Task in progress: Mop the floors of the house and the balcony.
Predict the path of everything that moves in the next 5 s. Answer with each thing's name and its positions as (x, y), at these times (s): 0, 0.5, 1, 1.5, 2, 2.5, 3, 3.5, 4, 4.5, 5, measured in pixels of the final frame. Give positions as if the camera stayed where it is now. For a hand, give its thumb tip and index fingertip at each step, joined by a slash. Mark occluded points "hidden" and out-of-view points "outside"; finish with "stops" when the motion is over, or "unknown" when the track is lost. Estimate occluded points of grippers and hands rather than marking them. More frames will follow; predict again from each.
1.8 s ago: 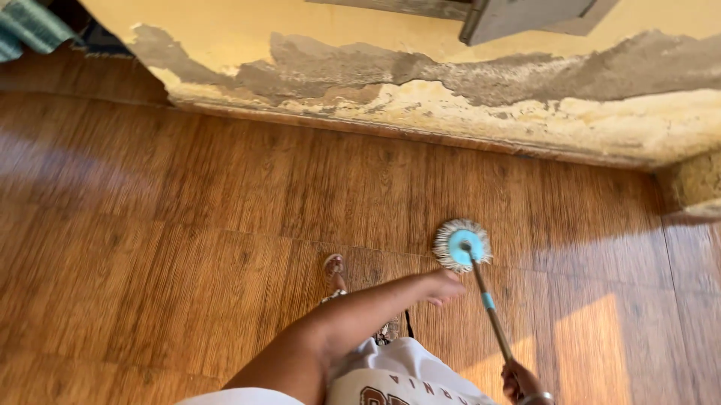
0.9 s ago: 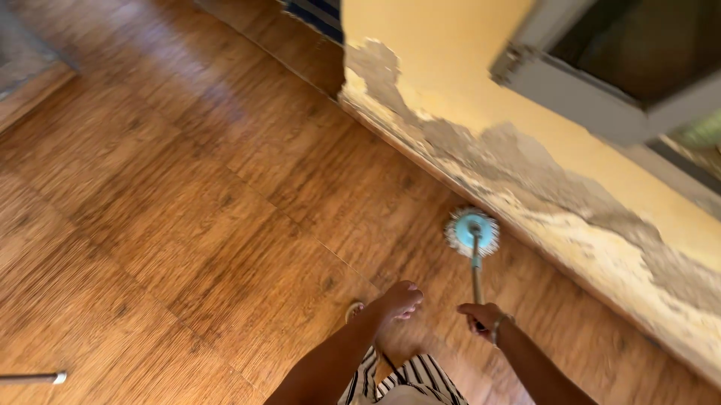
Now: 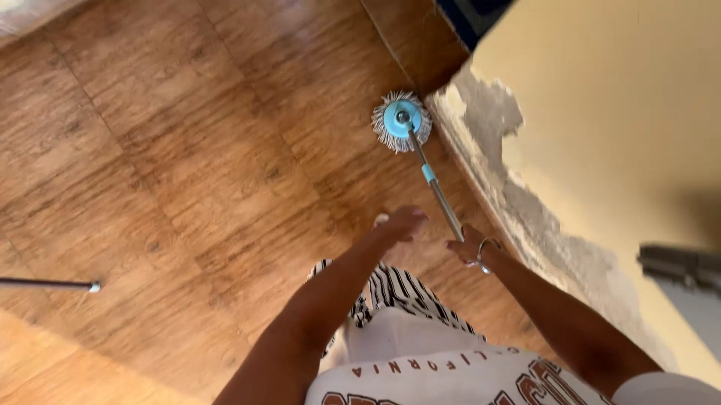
spin mop with round blue head: (413, 138) (358, 26) outside outside outside outside outside outside outside outside outside
left hand: (422, 223)/(418, 220) (410, 103)/(409, 110) outside/(332, 2) outside outside outside outside outside outside outside outside
right hand: (444, 244)/(458, 237) (408, 125)/(406, 119) (345, 4)/(356, 9) outside outside outside outside outside unknown

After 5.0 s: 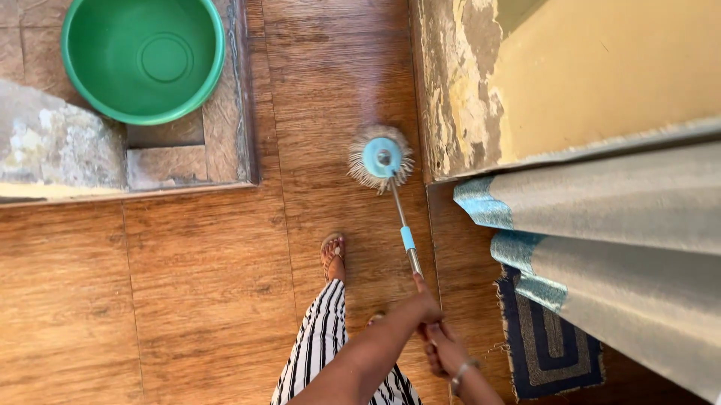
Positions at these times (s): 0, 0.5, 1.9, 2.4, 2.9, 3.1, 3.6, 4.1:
spin mop with round blue head: (393, 183) (349, 271) (237, 306) (387, 329) outside outside outside outside
left hand: (443, 321)/(413, 284) (407, 367)/(372, 329) outside/(310, 385) outside outside outside outside outside
right hand: (432, 325)/(426, 330) outside outside outside outside outside outside outside

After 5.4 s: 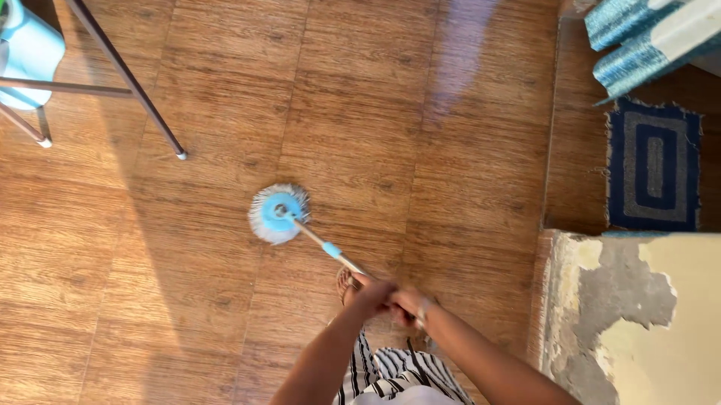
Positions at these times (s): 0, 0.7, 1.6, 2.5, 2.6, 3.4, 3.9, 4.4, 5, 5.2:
spin mop with round blue head: (297, 223) (547, 288) (128, 345) (435, 320) (470, 353) (185, 388) outside outside outside outside
left hand: (397, 283)/(400, 291) (547, 382)/(532, 381) (242, 388)/(213, 378) outside outside outside outside outside outside outside
right hand: (388, 299)/(395, 304) (525, 380)/(529, 392) outside outside outside outside outside outside outside outside

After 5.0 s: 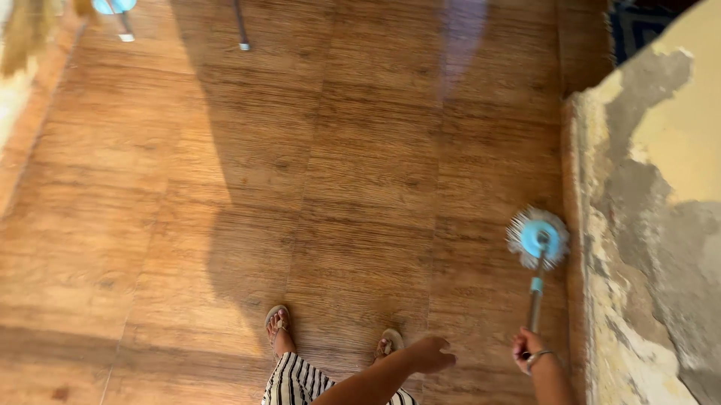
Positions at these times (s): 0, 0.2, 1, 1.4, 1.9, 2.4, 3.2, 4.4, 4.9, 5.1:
spin mop with round blue head: (541, 259) (525, 251) (79, 198) outside (1, 307) (182, 178) outside outside outside outside
left hand: (454, 360)/(446, 347) (421, 322)/(414, 314) (188, 298)/(201, 301) (140, 382)/outside (169, 286)/(147, 305) (241, 264)/(225, 237) outside outside outside outside
right hand: (518, 324)/(517, 332) (500, 266)/(508, 267) (193, 280)/(201, 278) (155, 398)/(161, 391) (135, 308)/(140, 309) (210, 286)/(210, 290) outside outside outside outside

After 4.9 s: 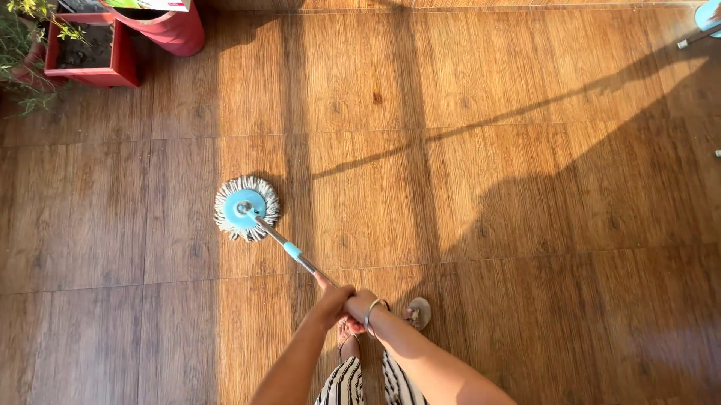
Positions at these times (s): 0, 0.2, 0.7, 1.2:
spin mop with round blue head: (264, 224) (306, 195) (482, 177) (310, 110)
left hand: (356, 290)/(352, 292) (398, 279)/(387, 280) (483, 266)/(474, 235) (342, 214)/(335, 192)
right hand: (346, 309)/(348, 317) (385, 293)/(391, 297) (457, 266)/(459, 270) (314, 223)/(318, 226)

